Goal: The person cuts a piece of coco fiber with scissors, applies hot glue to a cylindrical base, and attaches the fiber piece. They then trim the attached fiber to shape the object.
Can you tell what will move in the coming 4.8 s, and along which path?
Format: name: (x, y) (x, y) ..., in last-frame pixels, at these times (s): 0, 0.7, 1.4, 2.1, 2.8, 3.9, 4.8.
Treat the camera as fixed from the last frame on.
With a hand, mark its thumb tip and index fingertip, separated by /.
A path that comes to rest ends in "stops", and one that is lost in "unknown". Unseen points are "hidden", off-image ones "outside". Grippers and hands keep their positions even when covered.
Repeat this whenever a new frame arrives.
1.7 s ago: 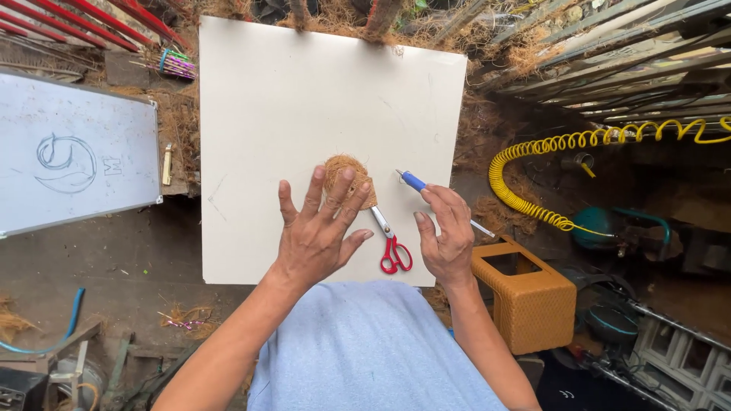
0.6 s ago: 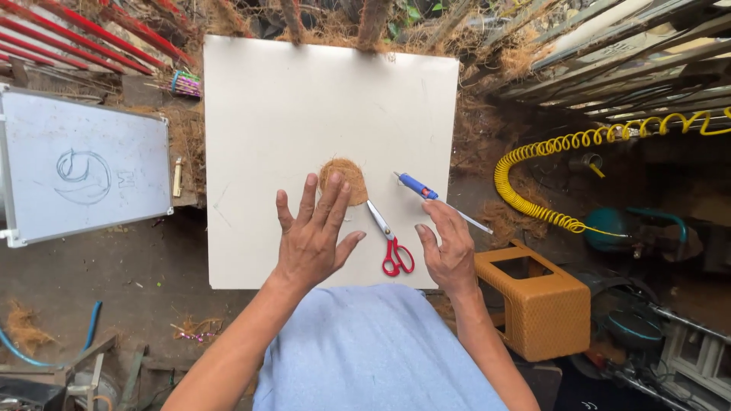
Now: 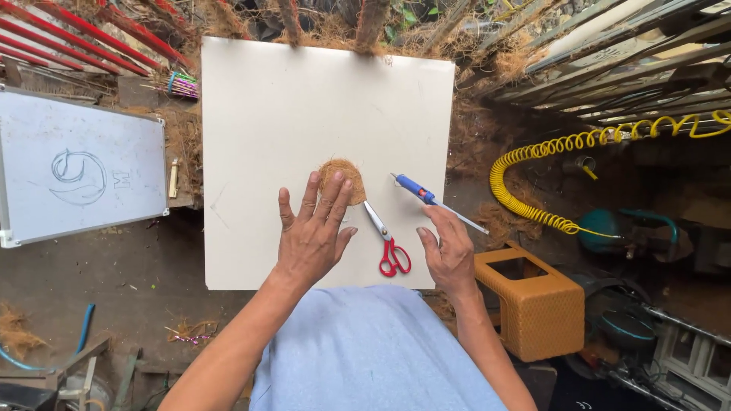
red-handled scissors: (388, 243) (388, 243) (388, 243) (387, 243) (383, 239) (383, 245) (370, 251)
left hand: (353, 227)/(350, 184) (354, 262)/(352, 229) (315, 266)/(303, 232) (342, 206)/(322, 166) (356, 227)/(349, 187) (345, 200)/(331, 177) (344, 196)/(337, 176)
right hand: (420, 226)/(420, 209) (431, 220)/(442, 199) (423, 207)/(433, 192) (402, 264)/(401, 258) (384, 261)/(387, 250) (381, 278)/(385, 268) (370, 286)/(379, 275)

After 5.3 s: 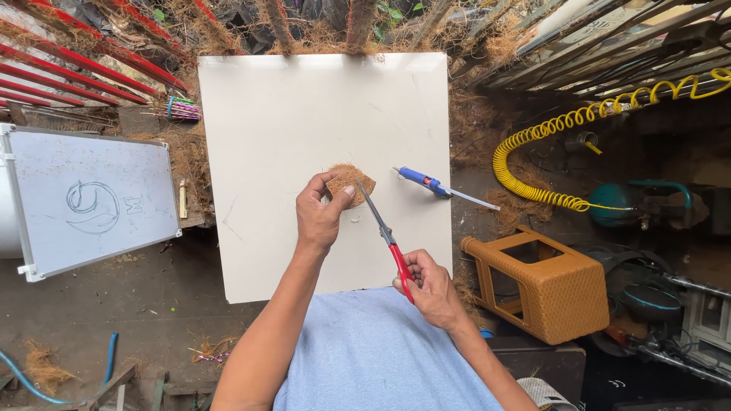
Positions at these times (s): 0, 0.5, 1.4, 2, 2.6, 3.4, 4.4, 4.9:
red-handled scissors: (389, 241) (390, 240) (397, 237) (405, 241) (396, 239) (402, 237) (421, 225) (422, 225)
brown coco fiber covered cylinder: (349, 186) (351, 186) (352, 189) (366, 190) (366, 191) (364, 189) (373, 190) (365, 192)
left hand: (355, 193)/(346, 174) (356, 192)/(348, 174) (360, 200)/(357, 179) (371, 202)/(373, 181) (371, 203)/(368, 181) (369, 198)/(367, 186) (382, 200)/(385, 186) (357, 219)/(345, 178)
right hand: (393, 279)/(400, 268) (394, 277)/(401, 267) (404, 275)/(406, 267) (407, 282)/(415, 266) (394, 278)/(406, 265) (404, 275)/(414, 261) (433, 259)/(437, 245) (437, 260)/(440, 245)

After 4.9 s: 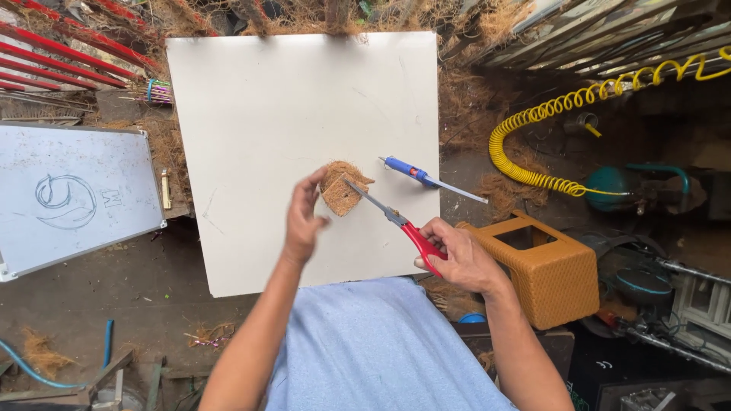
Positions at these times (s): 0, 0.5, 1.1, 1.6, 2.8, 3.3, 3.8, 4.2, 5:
red-handled scissors: (402, 223) (397, 231) (394, 236) (400, 232) (395, 243) (382, 246) (375, 247) stops
left hand: (333, 217)/(322, 172) (360, 197)/(349, 172) (365, 232)/(354, 199) (356, 226)/(353, 199) (351, 199)/(330, 180) (344, 236)/(320, 210) (357, 235)/(348, 207) (349, 235)/(347, 206) (346, 237)/(341, 213)
right hand: (416, 259)/(421, 243) (404, 274)/(412, 257) (402, 279)/(407, 262) (408, 275)/(417, 258) (409, 281)/(408, 271) (386, 287)/(393, 270) (376, 287)/(387, 270) stops

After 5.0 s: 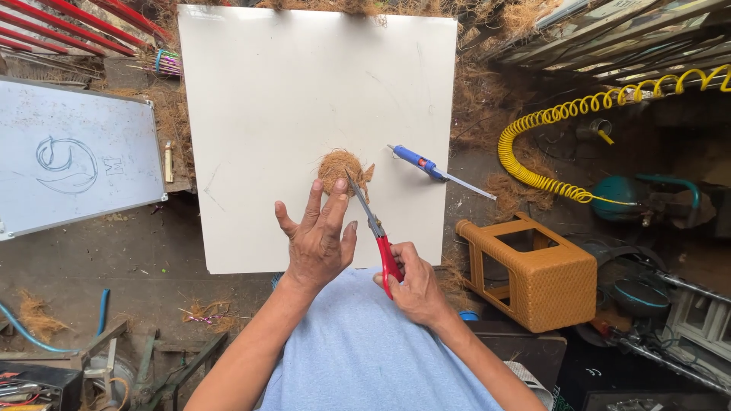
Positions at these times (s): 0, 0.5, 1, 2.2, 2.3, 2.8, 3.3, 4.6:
red-handled scissors: (378, 231) (393, 227) (395, 225) (401, 223) (401, 223) (393, 228) (398, 226) (395, 213)
left hand: (349, 222)/(347, 197) (353, 223)/(347, 198) (342, 185)/(333, 169) (352, 194)/(323, 160) (370, 206)/(332, 164) (363, 184)/(341, 171) (367, 188)/(341, 167) (358, 194)/(343, 173)
right hand: (375, 275)/(389, 261) (399, 269)/(409, 252) (403, 268)/(411, 252) (414, 263)/(419, 249) (411, 263)/(418, 248) (394, 270)/(404, 251) (407, 266)/(415, 251) (402, 258)/(413, 234)

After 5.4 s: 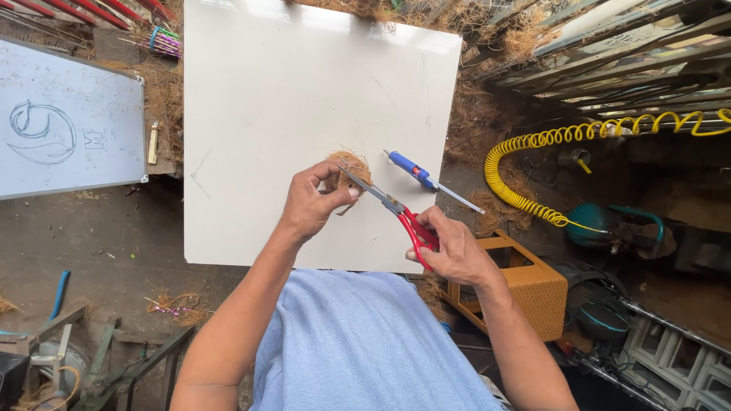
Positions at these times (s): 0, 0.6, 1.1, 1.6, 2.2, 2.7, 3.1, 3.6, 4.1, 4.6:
red-handled scissors: (400, 211) (405, 213) (407, 216) (395, 219) (397, 221) (402, 216) (403, 210) (393, 185) (369, 199) (379, 231)
brown coco fiber covered cylinder: (346, 176) (353, 178) (354, 183) (343, 184) (342, 182) (341, 185) (340, 186) (341, 187) (332, 189) (333, 182)
left hand: (363, 197)/(358, 177) (367, 202)/(363, 188) (374, 217)/(354, 158) (358, 201)/(359, 180) (356, 200)/(354, 177) (354, 205)/(357, 185) (352, 207)/(359, 186) (359, 219)/(333, 186) (340, 213)/(335, 190) (346, 202)/(337, 190)
right hand: (409, 254)/(418, 234) (414, 255)/(423, 235) (416, 258)/(424, 237) (407, 265)/(415, 241) (407, 264)/(416, 243) (418, 255)/(424, 234) (423, 245)/(426, 225) (393, 229)/(398, 204) (361, 241)/(371, 222) (382, 280)/(394, 258)

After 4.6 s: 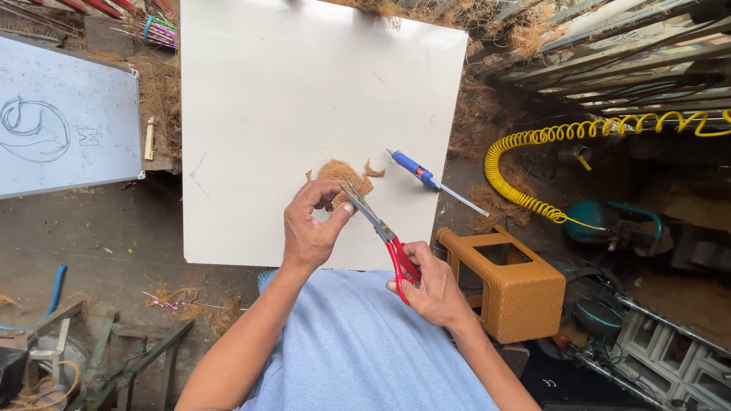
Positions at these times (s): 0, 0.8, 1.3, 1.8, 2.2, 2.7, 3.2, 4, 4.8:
red-handled scissors: (386, 234) (393, 176) (397, 220) (383, 229) (387, 226) (406, 209) (380, 235) (387, 270) (398, 241)
brown coco fiber covered cylinder: (340, 185) (341, 189) (329, 186) (334, 182) (335, 182) (333, 183) (331, 194) (353, 182) (356, 173)
left hand: (354, 206)/(344, 193) (359, 224)/(329, 188) (339, 205)/(330, 181) (334, 203)/(335, 182) (345, 198)/(338, 185) (333, 214)/(328, 172) (359, 214)/(344, 187) (364, 194)/(360, 166) (367, 187)/(365, 158)
right hand: (389, 284)/(401, 261) (386, 216)/(393, 198) (408, 268)/(413, 242) (388, 275)/(399, 253) (396, 269)/(406, 250) (404, 247)/(410, 237) (378, 264)/(384, 260) (390, 320)/(394, 295) (409, 284)/(410, 266)

